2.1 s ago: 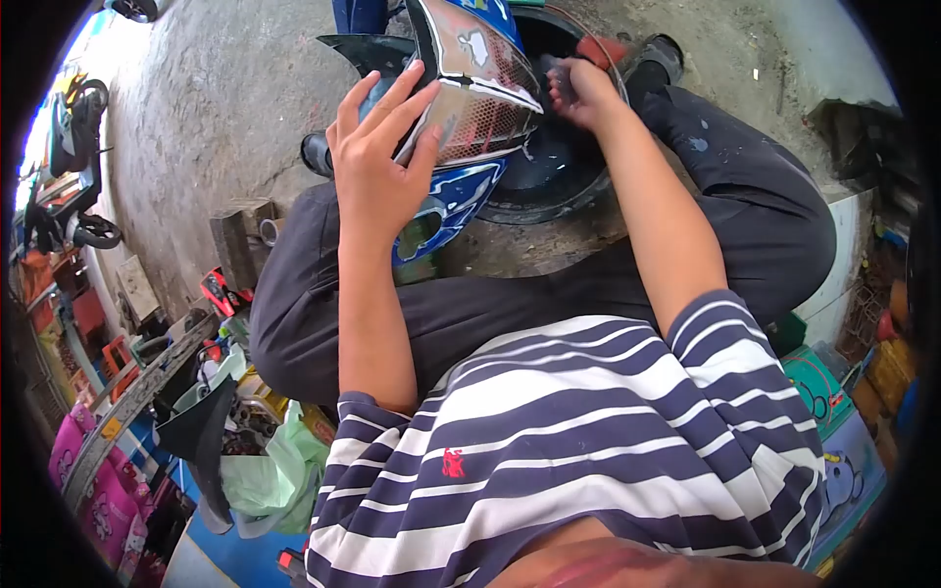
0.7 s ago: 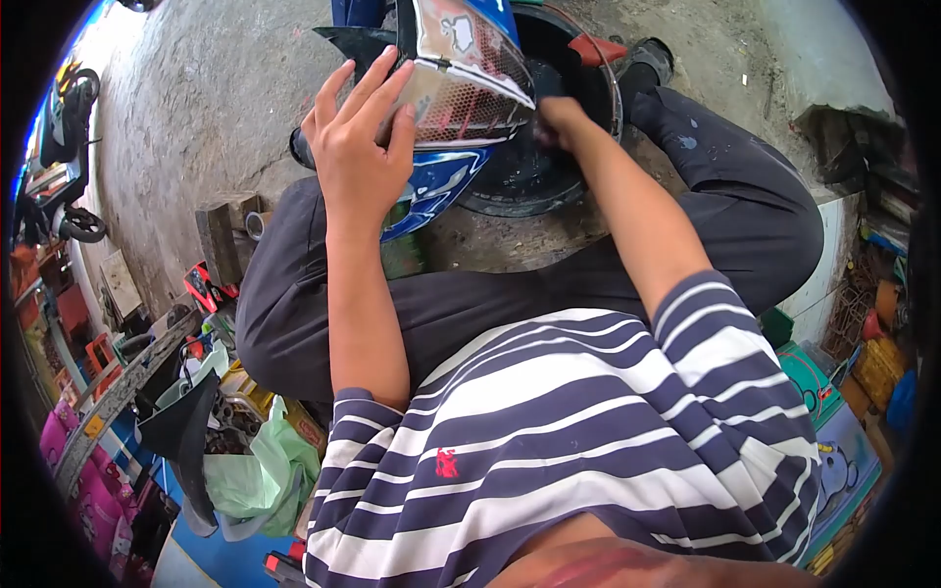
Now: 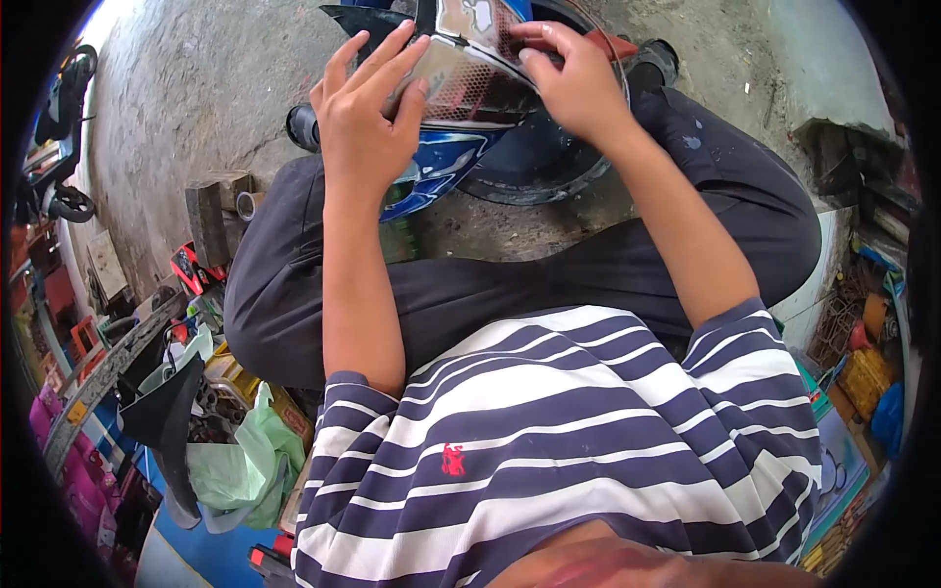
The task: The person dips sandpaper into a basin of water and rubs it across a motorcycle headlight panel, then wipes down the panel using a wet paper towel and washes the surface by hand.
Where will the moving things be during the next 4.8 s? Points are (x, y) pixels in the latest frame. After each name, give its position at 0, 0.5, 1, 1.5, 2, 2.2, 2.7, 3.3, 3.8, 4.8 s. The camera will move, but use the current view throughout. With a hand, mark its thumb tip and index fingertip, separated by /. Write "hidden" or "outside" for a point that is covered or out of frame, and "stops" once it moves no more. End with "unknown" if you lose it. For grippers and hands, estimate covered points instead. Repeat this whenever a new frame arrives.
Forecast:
blue motorcycle headlight panel: (465, 73) (470, 67) (458, 62) (457, 62) (455, 62) (457, 59) (452, 62) (446, 61) (466, 73) (487, 77)
left hand: (416, 80)/(427, 40) (407, 76)/(414, 37) (401, 75)/(408, 36) unknown
right hand: (524, 55)/(513, 34) (537, 106)/(548, 86) (563, 66)/(558, 86) outside (522, 101)/(524, 106) (539, 92)/(528, 101) outside/(507, 27) (552, 17)/(541, 29) (555, 78)/(548, 92) (547, 79)/(539, 83)

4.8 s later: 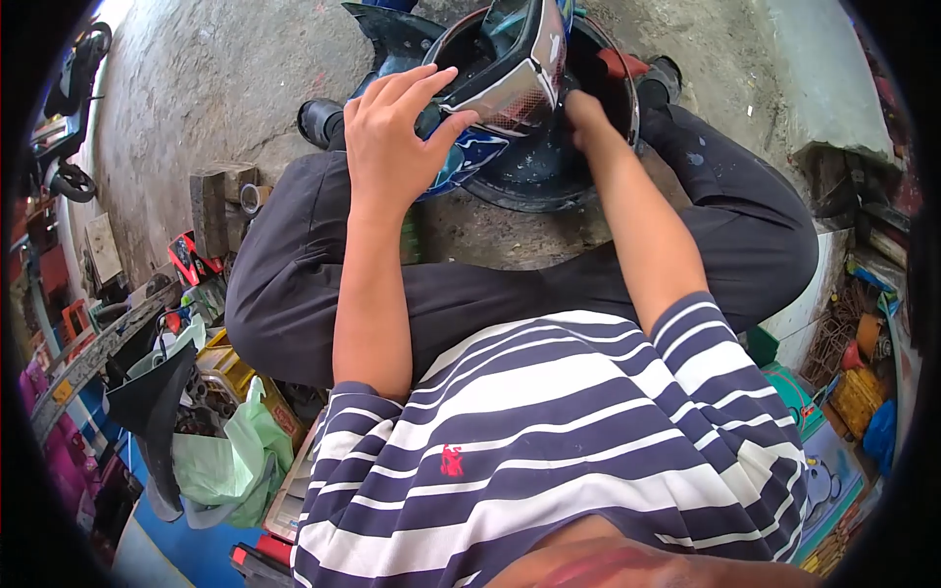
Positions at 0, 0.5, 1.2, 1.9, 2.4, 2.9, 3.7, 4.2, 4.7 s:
blue motorcycle headlight panel: (512, 82) (495, 62) (501, 68) (502, 48) (499, 45) (496, 44) (493, 41) (499, 40) (533, 62)
left hand: (468, 115)/(451, 71) (427, 79)/(399, 53) (447, 79)/(438, 43) (432, 57)/(411, 27) (445, 63)/(427, 30) (474, 79)/(424, 23) (470, 82)/(423, 23) (473, 82)/(422, 23) (498, 103)/(445, 46)
right hand: (559, 92)/(550, 96) (575, 104)/(569, 114) (576, 38)/(560, 52) (557, 110)/(551, 124) outside (556, 111)/(560, 112) outside/(515, 5) (563, 40)/(548, 52) (602, 50)/(600, 63)

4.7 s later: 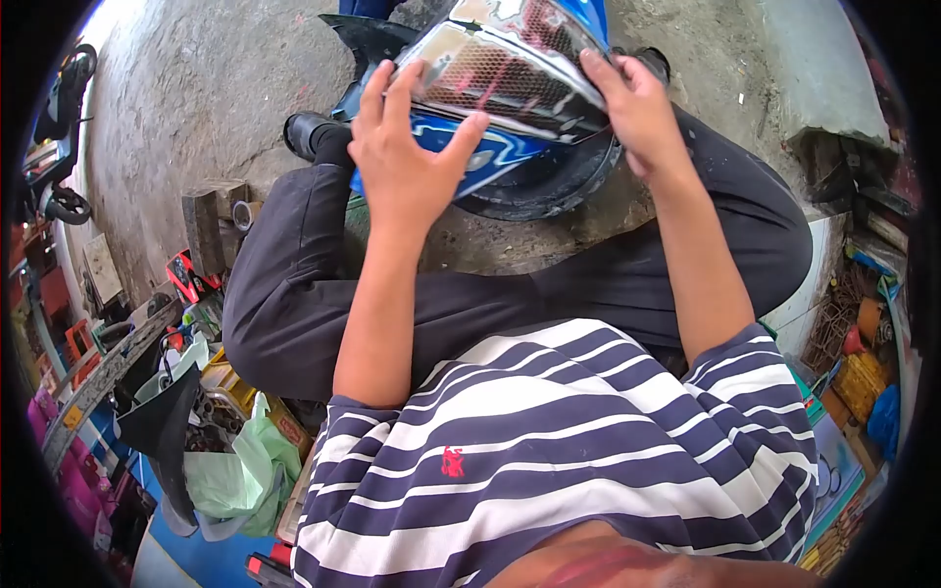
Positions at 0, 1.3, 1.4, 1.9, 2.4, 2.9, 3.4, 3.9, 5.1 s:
blue motorcycle headlight panel: (507, 71) (473, 93) (467, 92) (481, 112) (474, 122) (479, 128) (475, 116) (495, 112) (485, 91)
reddish-brown sandpaper piece: hidden (630, 49) (644, 27) (577, 1) (586, 38) (592, 44) (612, 42) (614, 97) (552, 85)
left hand: (472, 118)/(414, 63) (476, 104)/(437, 61) (476, 104)/(437, 62) (483, 144)/(477, 98) (461, 110)/(435, 74) (462, 111)/(436, 71) (463, 155)/(366, 114) (465, 100)/(407, 62) (498, 143)/(475, 79)
right hand: (580, 53)/(579, 64) (627, 39)/(628, 36) (637, 23)/(638, 18) (574, 10)/outside (586, 49)/(581, 34) (588, 53)/(590, 35) (608, 50)/(607, 34) (613, 96)/(615, 85) (561, 99)/(545, 75)

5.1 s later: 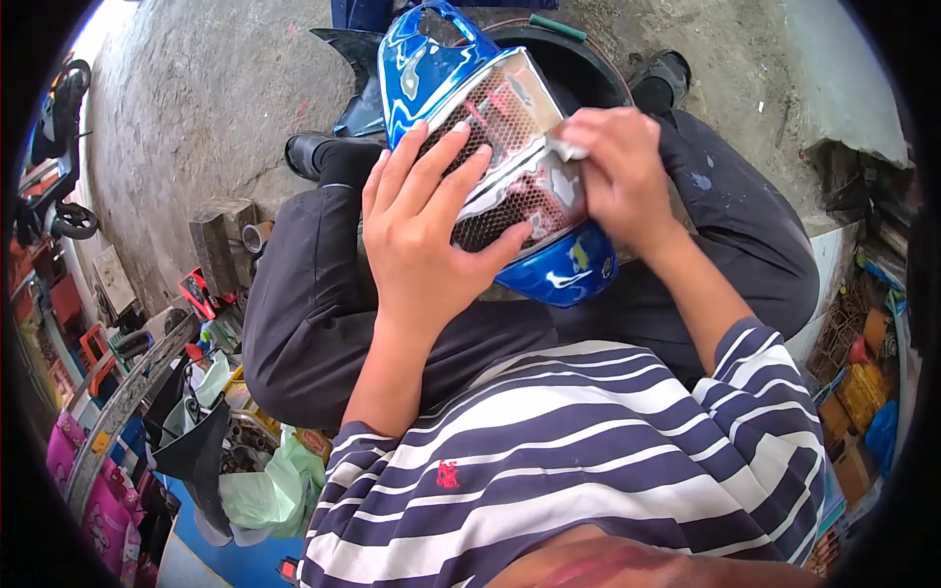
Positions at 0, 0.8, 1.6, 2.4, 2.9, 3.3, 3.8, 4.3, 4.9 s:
reddish-brown sandpaper piece: (568, 147) (561, 148) (545, 162) hidden hidden hidden hidden hidden hidden
right hand: (577, 156)/(560, 135) (566, 163)/(558, 145) (552, 166)/(547, 153) (550, 168)/(547, 154) (542, 174)/(535, 157) (563, 148)/(559, 134) (549, 164)/(543, 151) (535, 183)/(526, 169) (533, 185)/(523, 168)

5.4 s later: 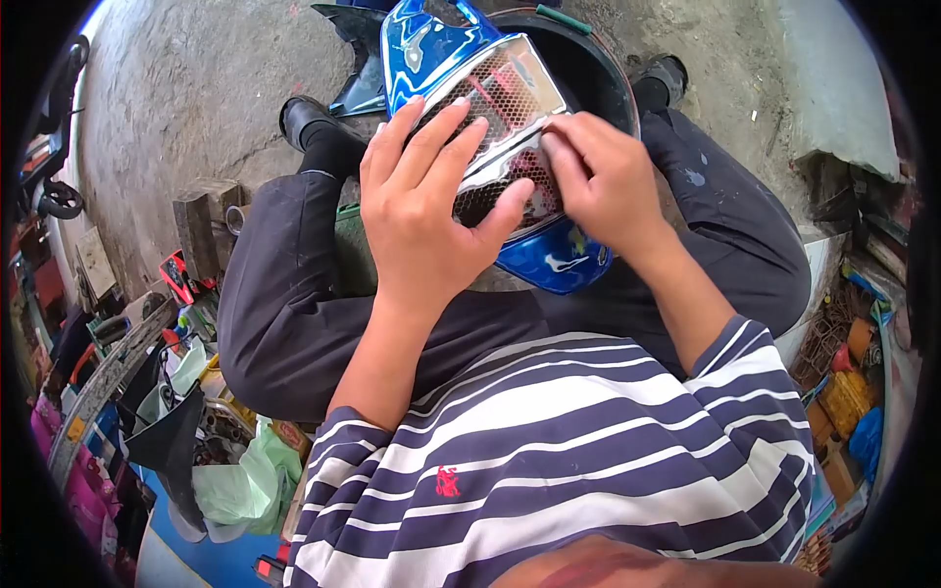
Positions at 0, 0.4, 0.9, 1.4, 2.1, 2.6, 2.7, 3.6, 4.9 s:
reddish-brown sandpaper piece: hidden hidden hidden (559, 127) (585, 109) (563, 126) (584, 109) (578, 115) (577, 123)
left hand: (503, 182)/(477, 123) (479, 178)/(477, 125) (483, 176)/(485, 124) (462, 187)/(479, 128) (469, 184)/(493, 135) (464, 186)/(490, 135) (466, 187)/(491, 136) (475, 184)/(496, 135) (507, 229)/(482, 111)
right hand: (549, 143)/(545, 125) (556, 136)/(553, 115) (555, 134)/(552, 119) (553, 133)/(550, 119) (567, 112)/(566, 103) (554, 132)/(551, 118) (571, 111)/(567, 102) (566, 117)/(564, 104) (563, 124)/(557, 115)

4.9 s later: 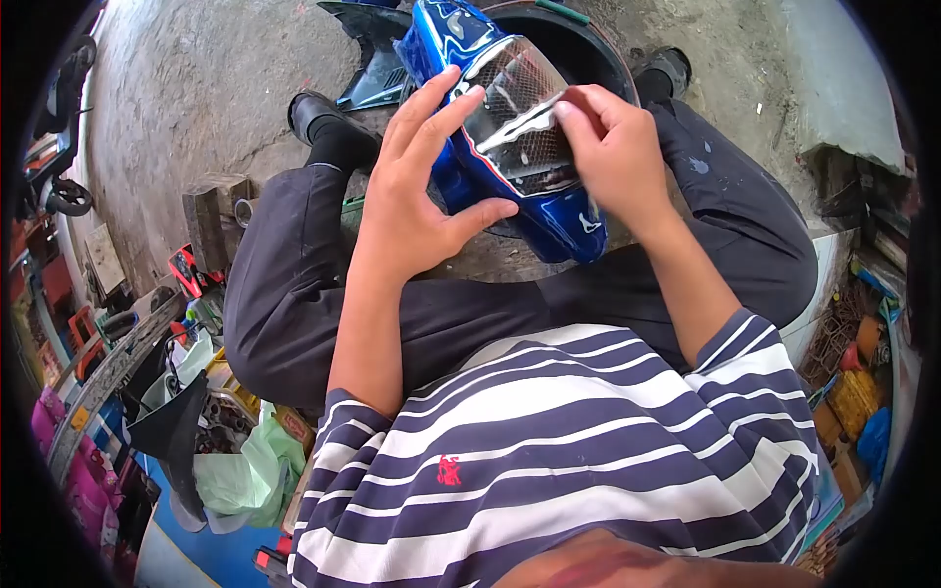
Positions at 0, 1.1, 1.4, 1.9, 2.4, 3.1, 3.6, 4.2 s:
reddish-brown sandpaper piece: (575, 104) (567, 102) (564, 101) hidden hidden hidden (539, 146) (541, 144)
left hand: (506, 207)/(478, 90) (537, 202)/(470, 83) (535, 194)/(474, 91) (487, 165)/(469, 93) stops
right hand: (560, 106)/(555, 98) (550, 130)/(546, 109) (556, 116)/(555, 99) (520, 152)/(520, 134) (533, 140)/(529, 120) (515, 169)/(510, 150) (546, 156)/(529, 139) (555, 145)/(536, 125)

